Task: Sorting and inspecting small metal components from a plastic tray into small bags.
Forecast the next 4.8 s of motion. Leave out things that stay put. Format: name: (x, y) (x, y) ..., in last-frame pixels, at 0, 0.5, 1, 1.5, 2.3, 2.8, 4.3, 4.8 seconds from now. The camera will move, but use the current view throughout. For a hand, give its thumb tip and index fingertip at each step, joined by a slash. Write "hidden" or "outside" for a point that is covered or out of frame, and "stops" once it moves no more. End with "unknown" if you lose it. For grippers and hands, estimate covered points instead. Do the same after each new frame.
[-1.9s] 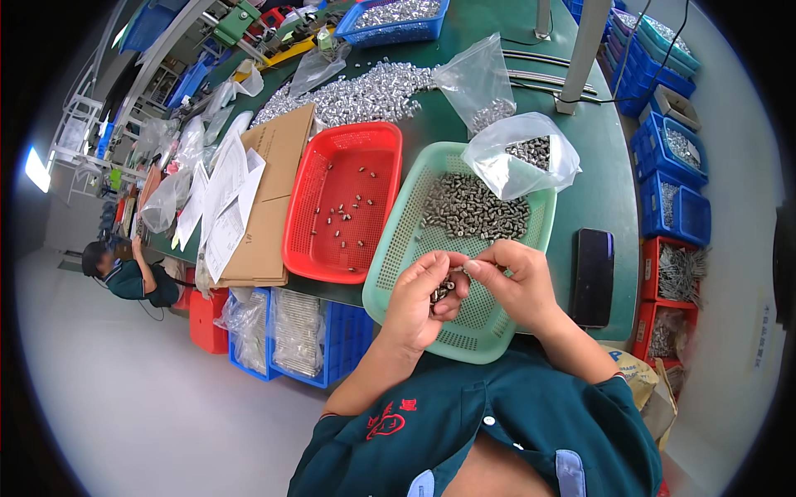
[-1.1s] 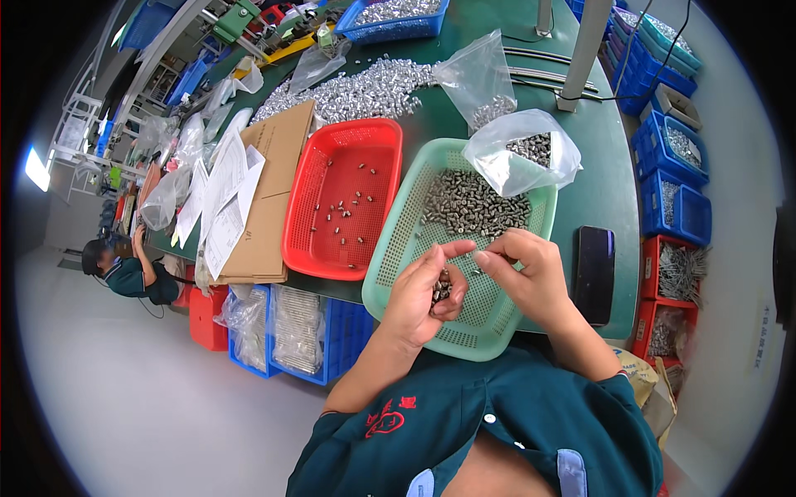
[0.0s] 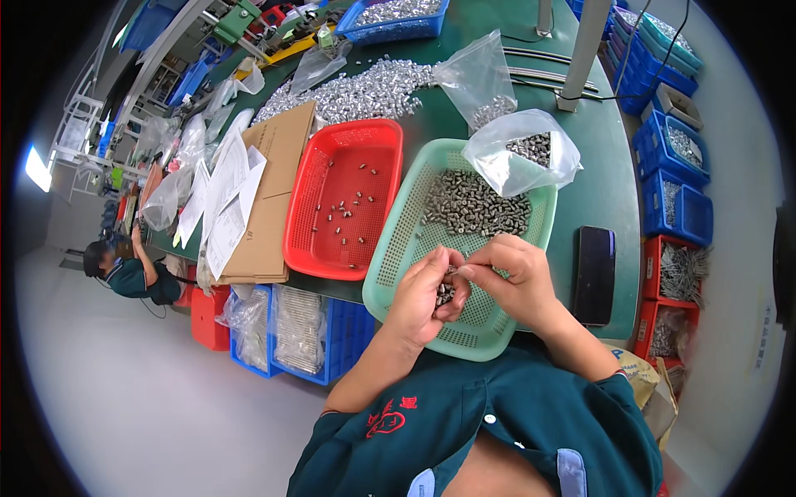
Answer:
thin metal gauge pin: (456, 271) (466, 259) (461, 260) (459, 259) (464, 261) (474, 240) (461, 265) (464, 266)
left hand: (439, 246)/(460, 263) (441, 255)/(463, 260) (441, 257)/(451, 255) (436, 254)/(447, 255) (454, 258)/(464, 272) (435, 244)/(451, 263) (442, 255)/(455, 258) (446, 256)/(450, 259)
right hand: (468, 270)/(475, 266) (479, 256)/(487, 253) (476, 260)/(483, 255) (473, 259)/(482, 254) (473, 259)/(481, 256) (490, 236)/(501, 240) (475, 262)/(487, 261) (478, 265)/(489, 264)

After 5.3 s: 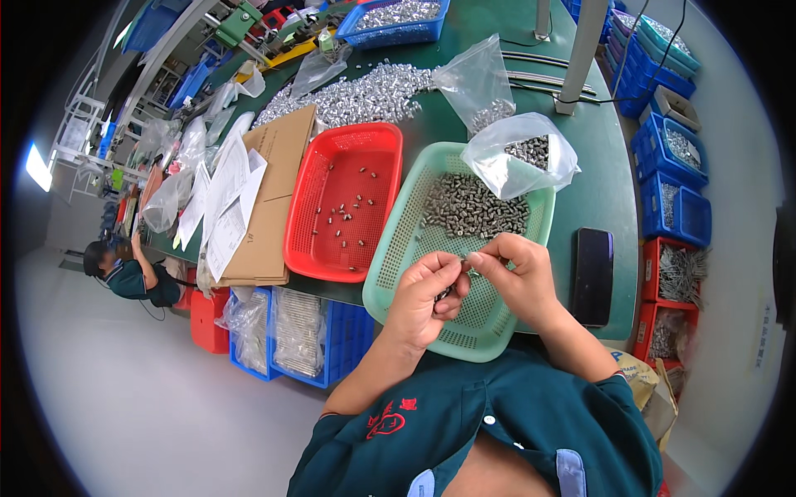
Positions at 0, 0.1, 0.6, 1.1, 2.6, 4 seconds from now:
left hand: (448, 257)/(458, 267) (450, 258)/(459, 269) (437, 253)/(467, 257) (434, 252)/(449, 263) (444, 256)/(456, 262) (444, 264)/(441, 263)

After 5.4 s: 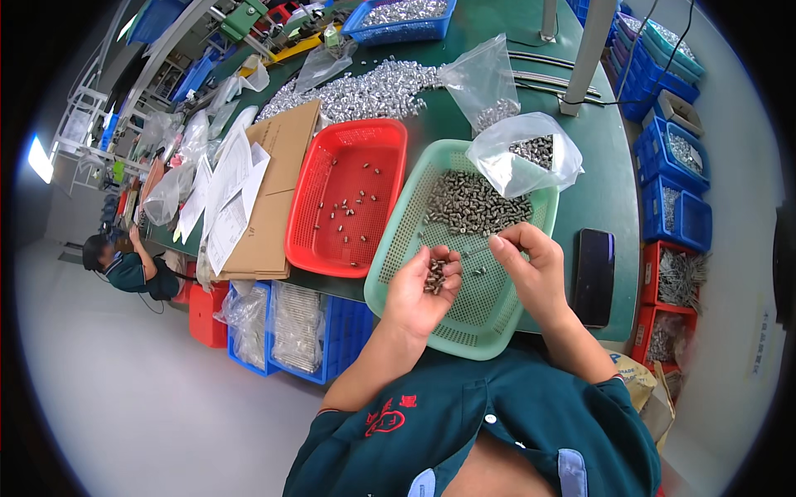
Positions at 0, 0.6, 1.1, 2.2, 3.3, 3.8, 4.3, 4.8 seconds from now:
thin metal gauge pin: (480, 250) (472, 258) (467, 259) (466, 258) (465, 266) (458, 271) (474, 251) (479, 256)
left hand: (427, 245)/(445, 249) (442, 257)/(456, 257) (436, 254)/(447, 261) (442, 254)/(459, 260) (436, 254)/(443, 260) (442, 259)/(444, 265) (428, 253)/(453, 253) (440, 259)/(450, 257)
right hand: (494, 240)/(501, 246) (484, 253)/(493, 255) (480, 255)/(485, 257) (477, 254)/(478, 255) (478, 264)/(486, 263) (470, 272)/(475, 271) (487, 247)/(499, 249) (492, 254)/(501, 253)

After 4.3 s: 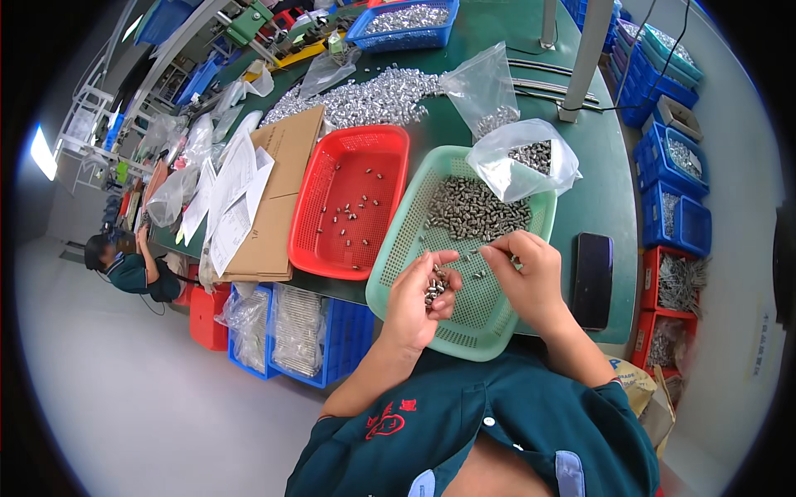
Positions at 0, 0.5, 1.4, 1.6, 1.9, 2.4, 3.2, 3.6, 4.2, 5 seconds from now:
thin metal gauge pin: (474, 253) (478, 258) (464, 267) (470, 258) (477, 251) (459, 271) (460, 268) (478, 258) (472, 267) (465, 268)
left hand: (429, 256)/(453, 256) (440, 262)/(450, 260) (445, 261)/(458, 263) (436, 257)/(448, 260) (427, 255)/(439, 266) (435, 259)/(440, 268) (449, 265)/(451, 260) (437, 252)/(441, 247) (443, 265)/(456, 253) (440, 261)/(450, 263)
right hand: (487, 250)/(498, 252) (491, 256)/(500, 256) (472, 267)/(478, 268) (479, 256)/(485, 262) (490, 246)/(507, 251) (473, 273)/(482, 272) (468, 271)/(477, 270) (492, 254)/(500, 257) (486, 261)/(494, 260) (475, 270)/(485, 268)

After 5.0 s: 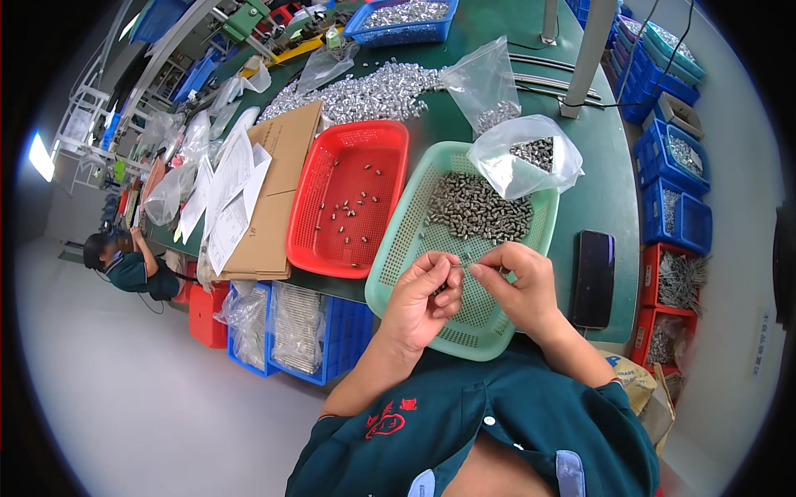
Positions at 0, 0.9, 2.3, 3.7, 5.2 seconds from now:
thin metal gauge pin: (465, 267) (470, 257) (464, 263) (477, 253) (473, 251)
left hand: (440, 260)/(450, 262) (447, 254)/(458, 265) (439, 259)/(452, 259) (431, 248)/(460, 248) (424, 252)/(456, 259)
right hand: (476, 269)/(486, 266) (479, 252)/(489, 255) (476, 261)/(486, 263) (489, 246)/(495, 247) (483, 246)/(493, 251)

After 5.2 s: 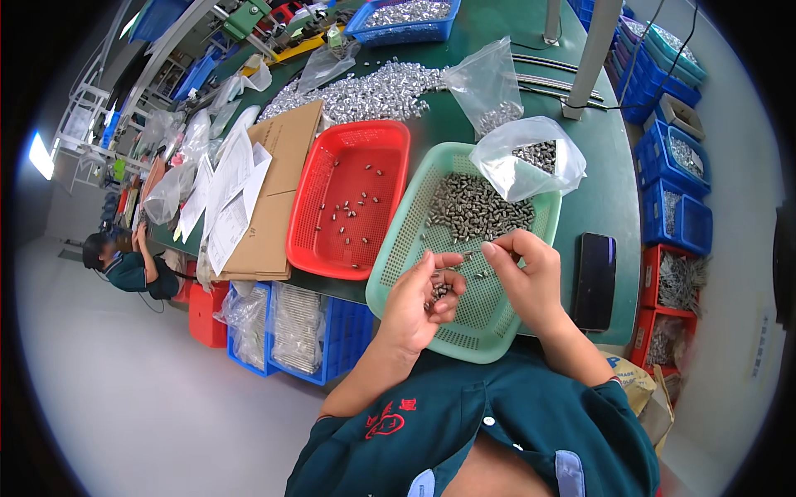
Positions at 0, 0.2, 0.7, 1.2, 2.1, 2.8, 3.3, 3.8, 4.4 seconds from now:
thin metal gauge pin: (475, 252) (478, 249) (469, 263) (472, 261) (463, 268) (475, 260) (463, 266) (465, 270) (471, 264)
left hand: (426, 254)/(458, 260) (430, 258)/(456, 257) (438, 263)/(445, 266) (441, 263)/(448, 263) (452, 267)/(454, 268) (442, 259)/(455, 254) stops
right hand: (486, 247)/(495, 252) (492, 242)/(507, 248) (484, 258)/(491, 261) (486, 256)/(493, 259) (470, 270)/(479, 272) (487, 254)/(495, 261) (476, 266)/(486, 268) (478, 271)/(485, 270) (479, 265)/(489, 266)

